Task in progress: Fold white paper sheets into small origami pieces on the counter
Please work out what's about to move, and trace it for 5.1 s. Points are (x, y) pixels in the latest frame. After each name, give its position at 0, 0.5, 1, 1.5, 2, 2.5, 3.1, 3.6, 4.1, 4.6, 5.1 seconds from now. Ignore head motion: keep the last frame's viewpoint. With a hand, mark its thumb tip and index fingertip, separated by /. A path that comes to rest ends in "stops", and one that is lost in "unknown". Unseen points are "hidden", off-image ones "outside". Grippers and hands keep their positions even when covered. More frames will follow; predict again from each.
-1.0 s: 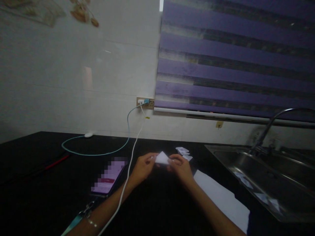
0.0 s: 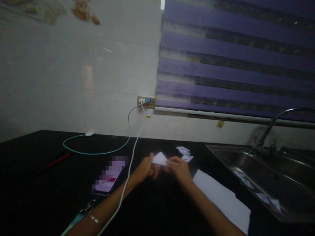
white folded origami paper: (160, 159) (159, 157) (158, 163) (159, 164) (160, 160) (156, 155) (160, 157) (156, 164) (160, 175) (160, 183) (161, 179)
left hand: (153, 153)/(158, 171) (157, 156)/(158, 159) (155, 161)/(156, 163) (158, 163)/(158, 168) (163, 168)/(162, 173) (161, 160)/(157, 171) (163, 161)/(158, 171) (156, 161)/(158, 161) (160, 168)/(162, 170) (165, 176)/(166, 183) (163, 166)/(163, 176)
right hand: (166, 161)/(168, 162) (166, 162)/(167, 162) (167, 168)/(165, 171) (164, 175)/(163, 172) (167, 170)/(169, 165) (170, 160)/(168, 161) (166, 164)/(166, 168) (162, 168)/(161, 173) (166, 165)/(165, 165) (165, 171)/(166, 174) (166, 164)/(165, 165)

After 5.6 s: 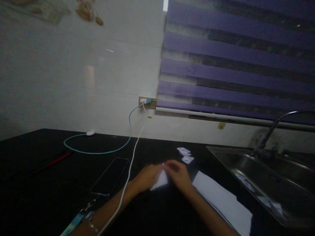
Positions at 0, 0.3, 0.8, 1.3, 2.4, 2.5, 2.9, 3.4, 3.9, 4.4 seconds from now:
white folded origami paper: (161, 180) (161, 179) (164, 177) (165, 174) (164, 164) stops
left hand: (163, 171)/(165, 173) (162, 170)/(163, 173) (164, 170)/(164, 176) (164, 170)/(165, 175) (161, 168)/(164, 170) (161, 168)/(164, 171) (162, 170)/(164, 172) (161, 169)/(163, 172) (162, 169)/(163, 162) (162, 165)/(165, 166)
right hand: (164, 166)/(164, 165) (164, 165)/(162, 164) (167, 165)/(164, 167) (167, 163)/(165, 163) (163, 170)/(167, 175) (162, 173)/(167, 176) (163, 172)/(164, 174) (164, 171)/(163, 176) (164, 171)/(164, 176) (166, 167)/(166, 161)

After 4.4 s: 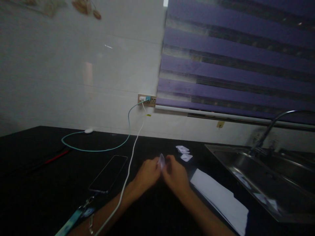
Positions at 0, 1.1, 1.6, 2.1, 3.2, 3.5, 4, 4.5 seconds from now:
white folded origami paper: (161, 162) (162, 163) (162, 168) (162, 166) (163, 166) (164, 171) (167, 166) (163, 160)
left hand: (161, 163)/(164, 164) (163, 162)/(167, 169) (166, 168)/(167, 178) (162, 162)/(161, 176) (165, 175)/(162, 186) (167, 181)/(162, 189) (163, 171)/(164, 165) (160, 160)/(158, 157)
right hand: (165, 165)/(165, 159) (169, 167)/(162, 157) (165, 162)/(164, 162) (165, 163)/(165, 168) (166, 160)/(166, 159) (167, 164)/(167, 166) (169, 159)/(168, 160) (169, 163)/(168, 160)

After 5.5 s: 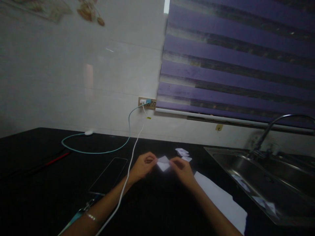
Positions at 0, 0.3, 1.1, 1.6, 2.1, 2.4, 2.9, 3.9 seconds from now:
left hand: (159, 160)/(156, 161) (161, 164)/(162, 157) (160, 162)/(161, 163) (161, 164)/(161, 166) (160, 161)/(162, 160) (161, 162)/(161, 161) (163, 163)/(162, 162) (165, 164)/(165, 164)
right hand: (170, 162)/(169, 165) (170, 162)/(168, 164) (166, 165)/(165, 165) (166, 166)/(166, 168) (167, 161)/(168, 160) (167, 162)/(165, 163) (166, 165)/(165, 162) (165, 164)/(168, 159)

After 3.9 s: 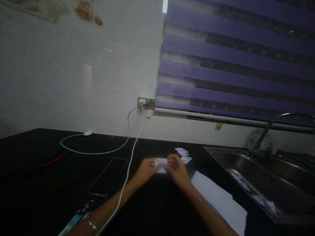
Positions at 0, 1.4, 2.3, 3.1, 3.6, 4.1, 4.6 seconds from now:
left hand: (164, 164)/(164, 164) (167, 173)/(167, 174) (167, 172)/(165, 178) (163, 164)/(162, 172) (161, 161)/(162, 165) stops
right hand: (164, 164)/(167, 159) (165, 163)/(168, 160) (166, 163)/(167, 162) (168, 162)/(167, 167) (165, 165)/(165, 171) (167, 160)/(165, 160) (167, 161)/(165, 163)

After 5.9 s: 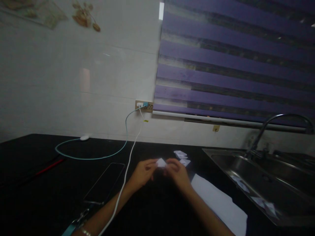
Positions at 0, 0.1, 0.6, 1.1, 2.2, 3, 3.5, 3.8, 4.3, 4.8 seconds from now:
white folded origami paper: (161, 163) (161, 163) (161, 164) (158, 167) (161, 172) (160, 170) (160, 178) (160, 174) (160, 163) (157, 162)
left hand: (158, 164)/(159, 161) (158, 164)/(159, 160) (161, 167)/(161, 166) (163, 170)/(164, 175) (161, 173)/(165, 170) (163, 168)/(165, 178) (163, 175)/(162, 189) (159, 167)/(162, 180) (153, 157)/(158, 160) (161, 164)/(161, 169)
right hand: (166, 166)/(167, 163) (166, 166)/(166, 163) (165, 165)/(165, 168) (163, 168)/(163, 170) (165, 171)/(165, 167) (165, 172)/(160, 168) (162, 173)/(160, 176) (163, 168)/(162, 172) (168, 162)/(169, 162) (166, 164)/(168, 164)

